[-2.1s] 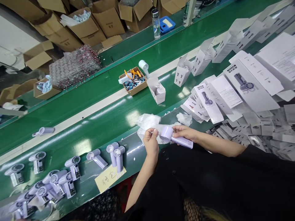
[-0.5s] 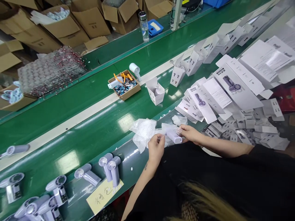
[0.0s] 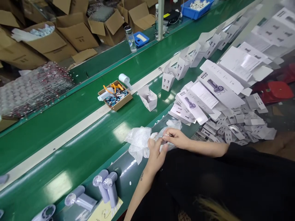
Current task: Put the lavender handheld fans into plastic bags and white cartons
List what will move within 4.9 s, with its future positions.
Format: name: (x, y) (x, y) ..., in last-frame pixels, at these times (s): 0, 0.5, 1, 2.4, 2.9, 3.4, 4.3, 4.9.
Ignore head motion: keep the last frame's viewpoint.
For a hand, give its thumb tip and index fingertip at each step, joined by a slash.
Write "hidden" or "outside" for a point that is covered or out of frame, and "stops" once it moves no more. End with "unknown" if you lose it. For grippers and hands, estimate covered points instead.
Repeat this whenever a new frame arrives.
lavender handheld fan: (161, 139) (156, 142) (137, 146) hidden hidden hidden hidden hidden
lavender handheld fan: (112, 188) (112, 188) (112, 188) (112, 188) (112, 188) (133, 170) (166, 141) (159, 156)
translucent plastic bag: (160, 138) (156, 142) (135, 146) hidden hidden hidden hidden hidden
white printed carton: (192, 107) (194, 106) (199, 96) (133, 115) (130, 112) (135, 110) stops
left hand: (167, 145)/(166, 138) (150, 141)/(147, 136) (119, 147)/(118, 146) (136, 117)/(135, 113) (115, 162)/(115, 162) unknown
right hand: (163, 138)/(167, 141) (198, 128)/(194, 117) (194, 108)/(190, 106) (132, 110)/(134, 113) (127, 107)/(127, 106) (155, 152)/(158, 152) (164, 136)/(162, 136) (159, 148)/(154, 147)

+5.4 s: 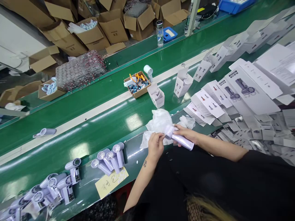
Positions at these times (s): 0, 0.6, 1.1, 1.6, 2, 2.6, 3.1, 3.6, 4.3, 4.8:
lavender handheld fan: (179, 138) (179, 138) (179, 138) (182, 138) (178, 138) (175, 135) (169, 129) (170, 125) (141, 104) (145, 90)
translucent plastic bag: (161, 122) (157, 129) (158, 123) (161, 127) (164, 122) (163, 127) (168, 126) (168, 124) (139, 105) (145, 89)
white printed carton: hidden hidden hidden hidden hidden hidden (215, 97) (212, 103) (150, 95) (151, 98)
left hand: (165, 137)/(166, 138) (159, 139)/(160, 140) (166, 139)/(170, 138) (168, 141)/(172, 141) (166, 137)/(167, 137) (171, 135)/(171, 138) (175, 139)/(163, 116) (161, 125)/(158, 123) (133, 110)/(131, 110) (148, 93)/(146, 90)
right hand: (172, 133)/(170, 128) (172, 133)/(172, 133) (173, 131)/(176, 130) (175, 133)/(173, 133) (175, 134)/(172, 127) (174, 132)/(174, 131) (178, 123)/(177, 124) (226, 115)/(228, 117) (147, 95)/(146, 95) (149, 94)/(149, 96)

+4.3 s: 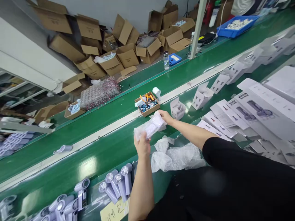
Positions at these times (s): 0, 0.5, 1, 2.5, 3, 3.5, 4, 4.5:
lavender handheld fan: (151, 127) (155, 112) (166, 115) hidden hidden hidden hidden hidden
lavender handheld fan: (127, 177) (127, 177) (127, 177) (127, 176) (150, 165) (184, 152) (180, 166) (185, 169)
translucent plastic bag: (149, 128) (155, 112) (166, 115) hidden hidden hidden hidden hidden
translucent plastic bag: hidden hidden hidden hidden hidden (161, 159) (163, 161) (167, 162)
white printed carton: (159, 118) (160, 122) (165, 118) (167, 112) (170, 108) stops
left hand: (144, 134)/(141, 133) (157, 115)/(155, 113) unknown
right hand: (156, 117)/(155, 116) (158, 115)/(159, 117) (162, 117)/(160, 115) (163, 122)/(163, 117) (170, 155)/(172, 158) (179, 145)/(178, 150) (175, 167)/(174, 160) (175, 165)/(177, 160)

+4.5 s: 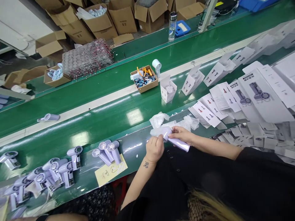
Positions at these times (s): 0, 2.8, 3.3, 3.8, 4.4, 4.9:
lavender handheld fan: (176, 140) (189, 108) (205, 111) (196, 108) (168, 100) hidden
lavender handheld fan: (115, 151) (115, 151) (115, 151) (115, 151) (115, 151) (127, 146)
translucent plastic bag: (161, 133) (177, 109) (199, 114) (190, 109) (167, 102) hidden
white printed carton: hidden (185, 107) (185, 108) (183, 109) (163, 102) (157, 93)
left hand: (159, 139)/(162, 135) (168, 107)/(163, 108) (192, 122)/(199, 119) (194, 119)/(194, 111) (140, 131)/(140, 129) (131, 145)/(132, 150)
right hand: (168, 135)/(170, 132) (192, 105)/(190, 104) (197, 106)/(192, 105) (197, 106)/(191, 106) (167, 108)/(165, 93) (161, 105)/(162, 99)

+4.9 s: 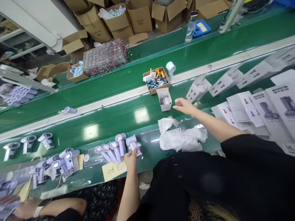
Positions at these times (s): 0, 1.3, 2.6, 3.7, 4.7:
lavender handheld fan: (133, 145) (191, 140) hidden (208, 135) (201, 119)
translucent plastic bag: (168, 126) (172, 126) (180, 118) (198, 132) (194, 117)
white printed carton: hidden hidden (280, 114) outside (210, 117)
left hand: (138, 147)/(138, 152) (174, 131)/(174, 131) (187, 135)/(187, 135) (198, 126)/(193, 126) (193, 122)/(190, 120)
right hand: (172, 111)/(173, 104) (186, 136)/(185, 133) unknown

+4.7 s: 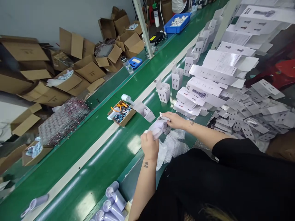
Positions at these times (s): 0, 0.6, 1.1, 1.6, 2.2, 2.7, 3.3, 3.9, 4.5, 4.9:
lavender handheld fan: (157, 129) (165, 125) (145, 135) hidden hidden hidden hidden hidden hidden hidden
lavender handheld fan: (116, 195) (116, 195) (116, 195) (121, 183) (165, 135) (168, 150) (171, 150) (174, 147) (168, 141) (157, 136)
translucent plastic bag: (156, 129) (165, 125) (145, 135) hidden hidden hidden hidden hidden hidden hidden
translucent plastic bag: hidden hidden hidden (151, 156) (155, 152) (148, 147) (155, 147) (167, 142) (167, 140) (155, 136)
white printed carton: (164, 123) (166, 122) (150, 132) (128, 134) (133, 126) stops
left hand: (156, 134)/(154, 134) (167, 130)/(166, 125) (127, 174)/(128, 174) (124, 181)/(126, 188) (160, 147)/(160, 148) (154, 153)/(156, 152) (165, 151)/(166, 149) (166, 149)/(163, 146) (171, 149)/(161, 133) (153, 138)/(152, 139)
right hand: (168, 121)/(160, 114) (168, 119)/(162, 112) (143, 130)/(143, 131) (123, 131)/(123, 126) (161, 132)/(162, 133) (162, 150)/(163, 149) (165, 146)/(168, 144) (171, 143)/(175, 141) (166, 136)/(168, 137) (223, 92)/(224, 95)

